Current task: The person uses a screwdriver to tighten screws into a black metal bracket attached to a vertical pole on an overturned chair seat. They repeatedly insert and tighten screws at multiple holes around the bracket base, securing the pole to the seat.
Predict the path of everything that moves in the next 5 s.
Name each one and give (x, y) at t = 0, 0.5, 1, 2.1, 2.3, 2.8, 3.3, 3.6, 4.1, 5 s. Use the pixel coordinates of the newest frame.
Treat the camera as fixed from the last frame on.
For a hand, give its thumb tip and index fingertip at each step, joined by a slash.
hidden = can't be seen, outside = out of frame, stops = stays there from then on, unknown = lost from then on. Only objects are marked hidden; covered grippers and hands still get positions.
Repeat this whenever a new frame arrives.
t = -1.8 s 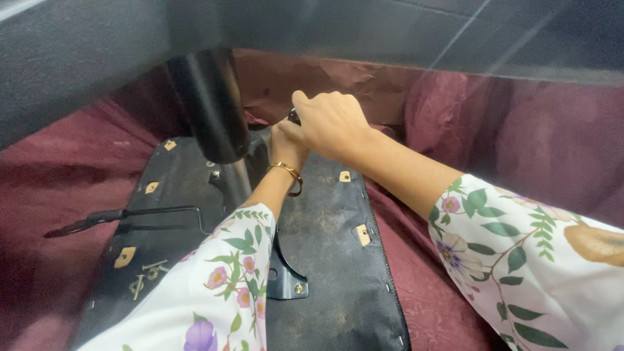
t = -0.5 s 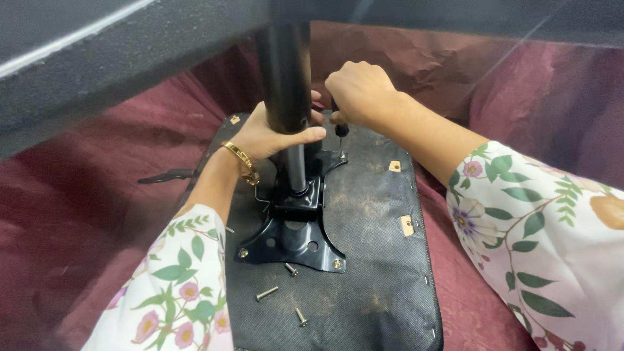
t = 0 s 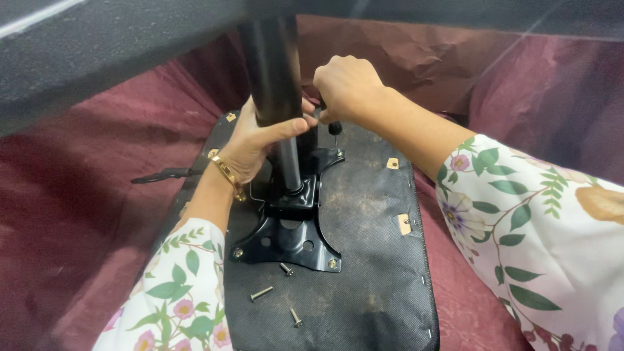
left hand: (304, 125)/(303, 102) (297, 106)/(292, 89) (291, 102)/(283, 84) (297, 104)/(290, 87) (292, 102)/(284, 84) (290, 104)/(281, 85) (290, 102)/(281, 83) (289, 101)/(280, 82) (292, 104)/(285, 81) (292, 109)/(285, 89)
right hand: (328, 122)/(333, 99) (327, 121)/(331, 102) (321, 123)/(326, 104) (325, 111)/(336, 100) (327, 108)/(339, 94) (326, 108)/(336, 100) (325, 117)/(337, 103) (330, 122)/(325, 103) (327, 114)/(336, 96) (336, 131)/(340, 100)

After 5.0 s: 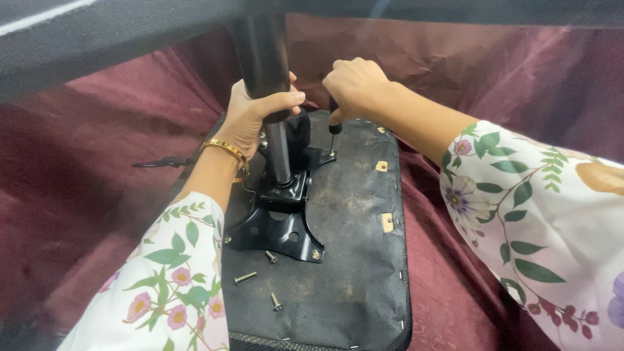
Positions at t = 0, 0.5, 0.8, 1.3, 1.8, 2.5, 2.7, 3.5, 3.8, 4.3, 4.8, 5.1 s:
black-handled screwdriver: (335, 125) (337, 124) (342, 124) (339, 123) (342, 121) (354, 139) (369, 174) (367, 223) (368, 222) (364, 222) (367, 228) (347, 241)
long metal screw: (245, 277) (245, 277) (245, 277) (245, 277) (245, 277) (245, 277) (245, 277) (245, 277) (269, 280) (249, 266) (212, 258) (207, 243)
left hand: (297, 96)/(292, 79) (295, 98)/(288, 79) (294, 100)/(287, 81) (299, 98)/(292, 79) (288, 100)/(283, 80) (286, 101)/(280, 83) (288, 100)/(279, 85) (286, 188)/(246, 127) (267, 286)/(258, 270) (252, 274)/(244, 269) (200, 251)/(206, 260) (189, 244)/(195, 248)
right hand: (335, 125)/(340, 97) (342, 125)/(355, 102) (346, 117)/(365, 103) (341, 125)/(352, 103) (345, 119)/(360, 99) (360, 143)/(378, 129) (375, 182)/(394, 176) (375, 236)/(386, 240) (374, 240)/(385, 240) (371, 243)/(384, 239) (375, 248)/(386, 245) (361, 265)/(374, 253)

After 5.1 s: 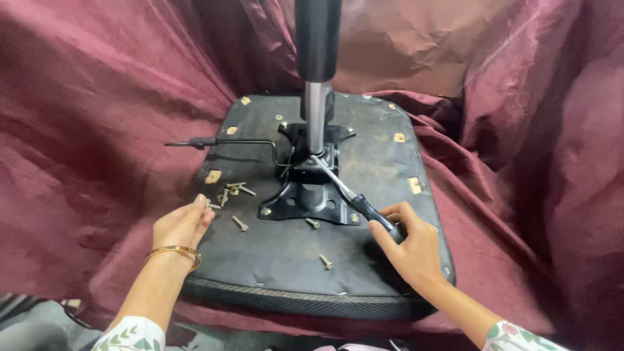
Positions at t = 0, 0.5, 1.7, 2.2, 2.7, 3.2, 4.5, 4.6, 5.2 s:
black-handled screwdriver: (360, 204) (266, 232) (269, 221) (225, 198) (294, 198) (275, 202) (268, 205) stops
long metal screw: (214, 206) (200, 198) hidden hidden hidden hidden (214, 175) stops
pile of screws and washers: (234, 191) (234, 191) (234, 191) (224, 188) hidden hidden (228, 209) stops
left hand: (202, 202)/(206, 207) (175, 190)/(181, 196) (204, 230)/(205, 222) (211, 206)/(193, 158) (264, 198)/(266, 166) (232, 205)/(234, 187) (188, 171)/(185, 162) (188, 170)/(188, 160) (181, 164)/(189, 157)
right hand: (373, 224)/(384, 216) (275, 251)/(292, 237) (271, 242)/(291, 231) (228, 220)/(248, 210) (290, 221)/(306, 221) (274, 224)/(293, 221) (267, 225)/(286, 221) stops

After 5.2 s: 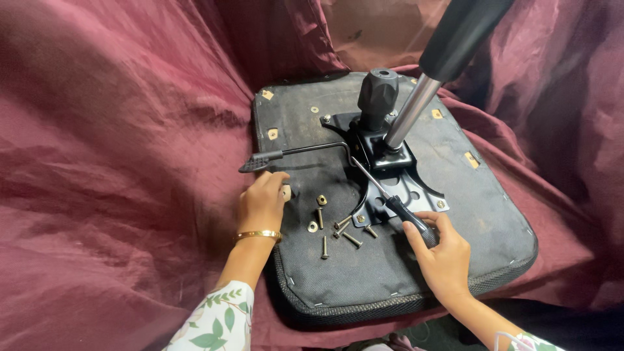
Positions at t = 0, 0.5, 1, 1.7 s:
black-handled screwdriver: (396, 205) (399, 202) (337, 180) (297, 151)
left hand: (278, 188)/(285, 179) (288, 195)/(279, 163) (279, 188)/(275, 170) (282, 189)/(279, 170)
right hand: (408, 225)/(420, 217) (411, 225)/(427, 209) (351, 188)/(364, 165) (304, 148)/(306, 112)

